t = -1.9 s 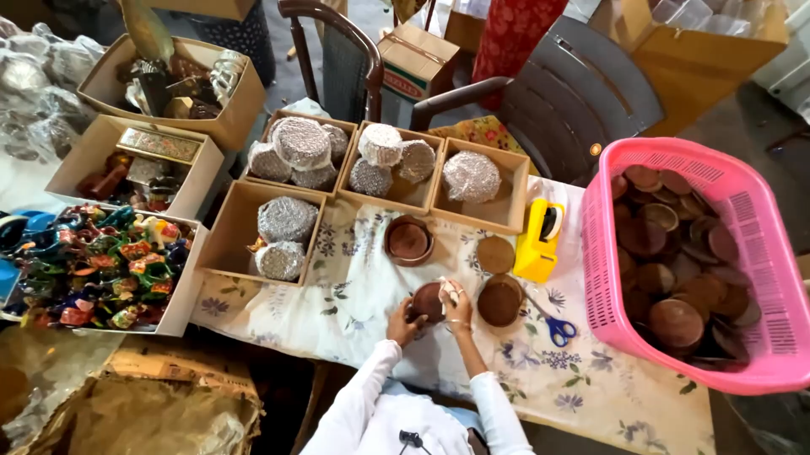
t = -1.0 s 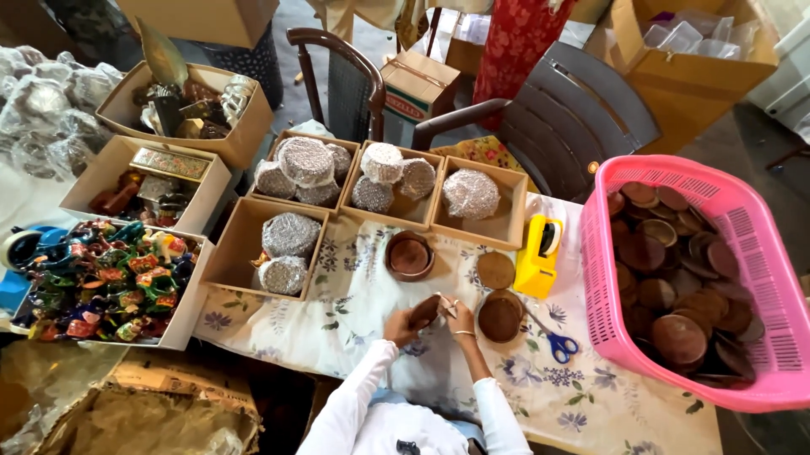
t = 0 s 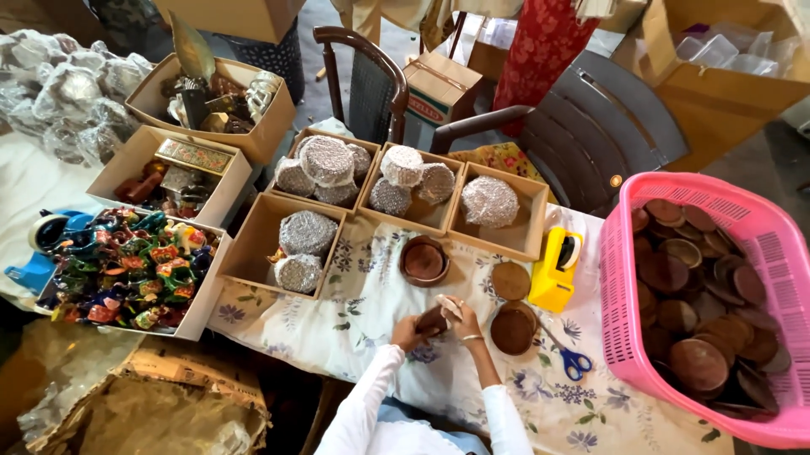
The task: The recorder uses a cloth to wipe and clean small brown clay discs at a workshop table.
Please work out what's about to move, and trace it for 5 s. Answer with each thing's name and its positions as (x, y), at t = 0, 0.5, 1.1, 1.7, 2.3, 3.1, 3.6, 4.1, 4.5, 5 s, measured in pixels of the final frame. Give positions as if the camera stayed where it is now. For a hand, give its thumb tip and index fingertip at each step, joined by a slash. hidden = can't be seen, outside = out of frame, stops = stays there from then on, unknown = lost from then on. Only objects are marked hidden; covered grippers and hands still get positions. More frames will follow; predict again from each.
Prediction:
small stained wiping cloth: (449, 306) (430, 310) (432, 308) (444, 312) (445, 315) (447, 314) (449, 316) (448, 304) (426, 321) (456, 322)
left hand: (438, 331)/(436, 327) (438, 330)/(429, 325) (435, 320)/(433, 324) (445, 339)/(445, 325) (439, 341)/(437, 318) (439, 347)/(433, 317) (438, 346)/(434, 319) (436, 335)/(432, 319) (414, 305)/(431, 325) (412, 306)/(430, 322)
right hand: (442, 309)/(441, 296) (436, 312)/(428, 297) (440, 322)/(428, 297) (442, 329)/(440, 304) (442, 325)/(438, 314) (450, 319)/(442, 312) (449, 319)/(447, 317) (448, 304)/(442, 299) (430, 321)/(427, 319) (457, 324)/(455, 320)

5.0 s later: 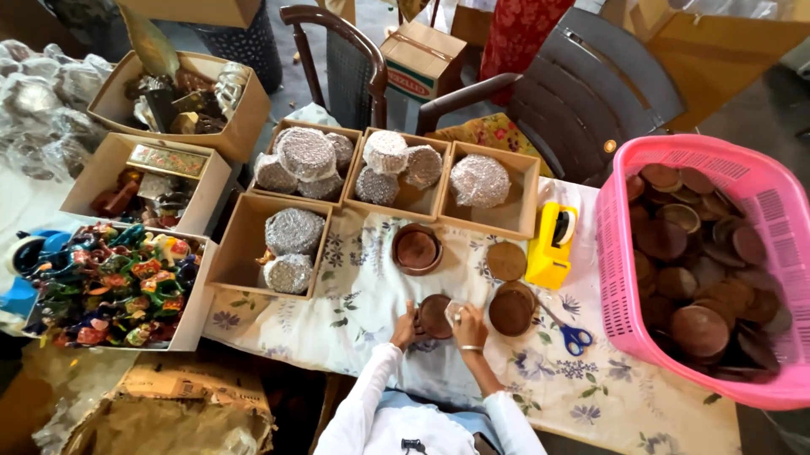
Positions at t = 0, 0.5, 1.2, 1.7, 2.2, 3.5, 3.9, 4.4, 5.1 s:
small stained wiping cloth: (454, 312) (428, 301) (423, 330) (442, 310) (429, 303) (448, 294) (438, 291) (450, 295) (489, 298)
left hand: (409, 298)/(429, 313) (435, 330)/(433, 318) (414, 303)/(431, 315) (421, 314)/(430, 315) (422, 314)/(427, 315) (446, 311)/(433, 309) (440, 315)/(437, 307) (430, 314)/(433, 307) (431, 313)/(425, 299)
right hand: (455, 314)/(453, 310) (422, 300)/(420, 296) (422, 333)/(418, 326) (435, 327)/(434, 310) (427, 318)/(422, 298) (446, 311)/(447, 287) (436, 303)/(433, 291) (441, 312)/(432, 297) (485, 307)/(499, 283)

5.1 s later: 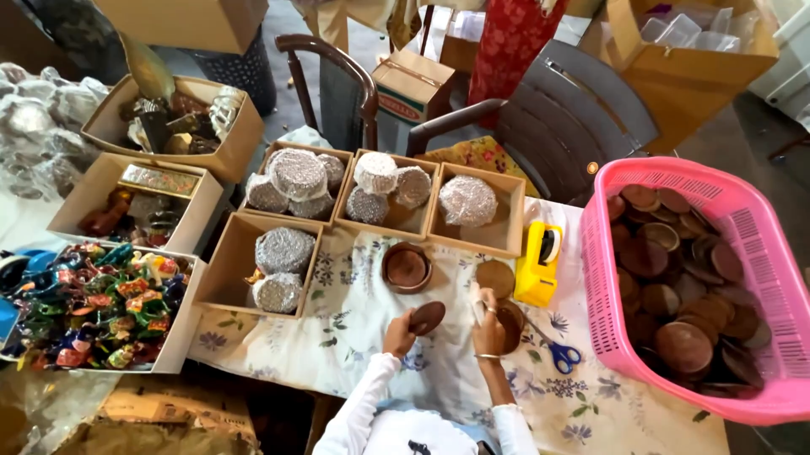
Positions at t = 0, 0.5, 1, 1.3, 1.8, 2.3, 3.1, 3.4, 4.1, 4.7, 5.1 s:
small stained wiping cloth: (481, 307) (416, 307) (437, 315) (450, 319) (459, 314) (440, 313) (451, 320) (433, 313) (458, 306) (431, 311) (433, 309)
left hand: (424, 323)/(418, 309) (423, 326)/(422, 322) (428, 324)/(426, 316) (424, 329)/(426, 319) (433, 321)/(440, 310) (424, 316)/(429, 311) (428, 325)/(430, 310) (427, 321)/(428, 318) (439, 324)/(433, 323) (436, 324)/(428, 319) (438, 324)/(430, 314)
right hand: (477, 316)/(490, 292) (419, 318)/(413, 307) (438, 314)/(432, 306) (451, 310)/(446, 305) (457, 306)/(457, 297) (440, 309)/(438, 299) (451, 304)/(451, 293) (433, 314)/(428, 305) (455, 303)/(451, 294) (434, 315)/(435, 304) (430, 316)/(430, 303)

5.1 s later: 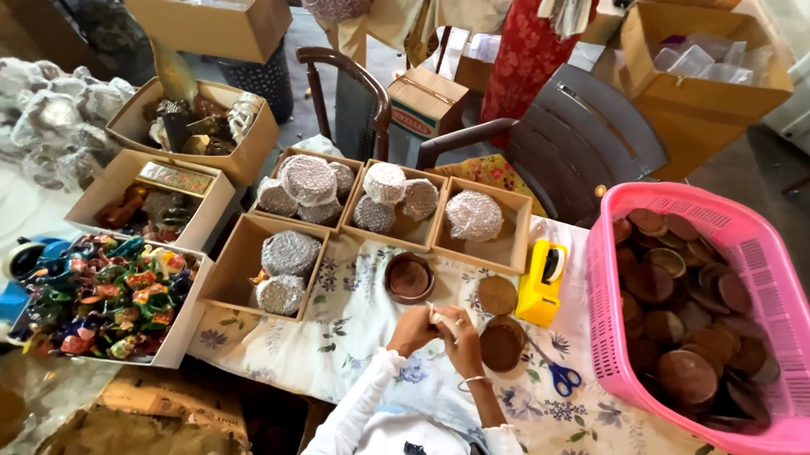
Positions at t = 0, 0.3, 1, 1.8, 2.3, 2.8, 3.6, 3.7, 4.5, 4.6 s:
small brown clay disc: (434, 324) (434, 298) (447, 313) (445, 298) (436, 312) (438, 314) (448, 315) (449, 313) (432, 327) (428, 331)
small stained wiping cloth: (440, 317) (469, 318) (466, 299) (431, 301) (445, 310) (444, 303) hidden hidden (436, 311) (439, 318)
left hand: (444, 333)/(437, 324) (432, 295)/(436, 287) (430, 305)/(444, 308) (424, 299)/(435, 303) (441, 324)/(438, 297) (439, 312)/(455, 303) (448, 319)/(437, 291) (451, 317)/(439, 288) (437, 331)/(439, 326) (436, 340)/(422, 315)
right hand: (438, 324)/(438, 312) (458, 317)/(464, 317) (462, 306)/(470, 288) (439, 314)/(442, 301) (447, 317)/(452, 302) (436, 323)/(441, 294) (475, 320)/(450, 300) (472, 318)/(433, 304) (438, 321)/(450, 294) (441, 321)/(440, 302)

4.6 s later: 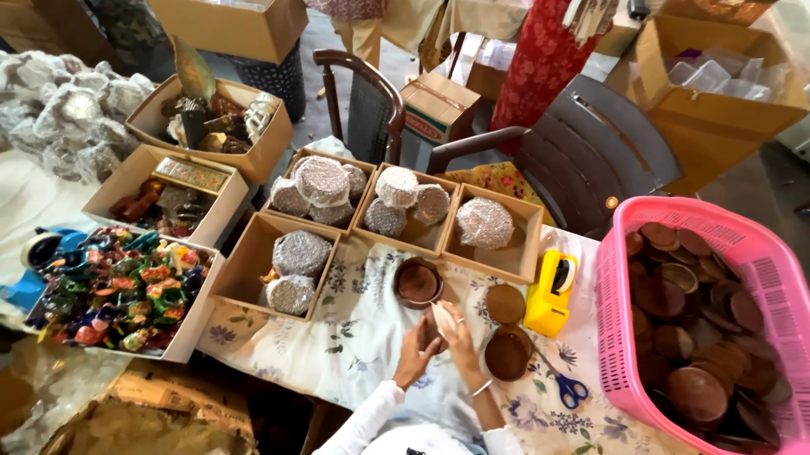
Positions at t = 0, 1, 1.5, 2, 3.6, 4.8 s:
small brown clay disc: (432, 329) (387, 273) stops
small stained wiping cloth: (443, 317) (410, 363) (410, 336) (411, 306) stops
left hand: (439, 339)/(426, 314) (325, 392)/(324, 386) (286, 396)/(284, 391) (224, 426)/(227, 420) outside (94, 449)/outside
right hand: (445, 320)/(444, 301) (419, 351)/(416, 342) unknown

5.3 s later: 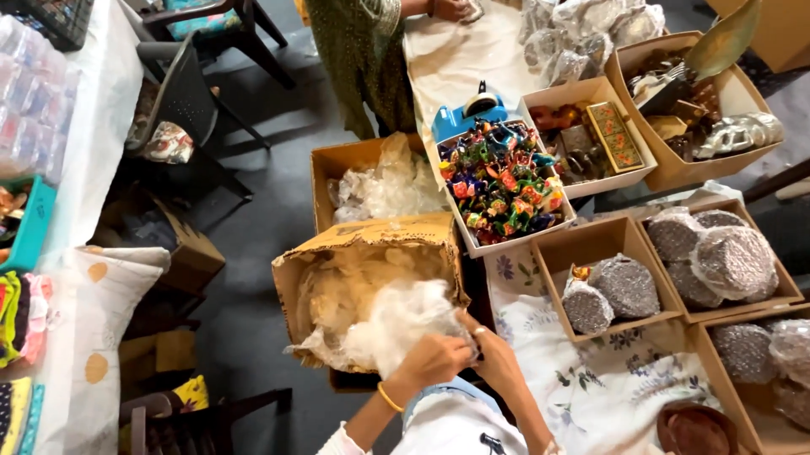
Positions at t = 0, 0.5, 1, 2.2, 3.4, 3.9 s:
clear bubble wrap sheet: (408, 322) (454, 337) (515, 361) (566, 424) (528, 342) (527, 329)
left hand: (466, 358)/(458, 354) (416, 291)/(393, 264) (470, 316)/(473, 320) (524, 369)/(527, 345) (509, 346)/(503, 337) (510, 331)/(507, 325)
right hand: (468, 360)/(469, 314) (509, 335)/(492, 321) (567, 378)/(556, 379) (581, 446)/(572, 443) (549, 341)/(556, 337) (552, 342)/(556, 336)

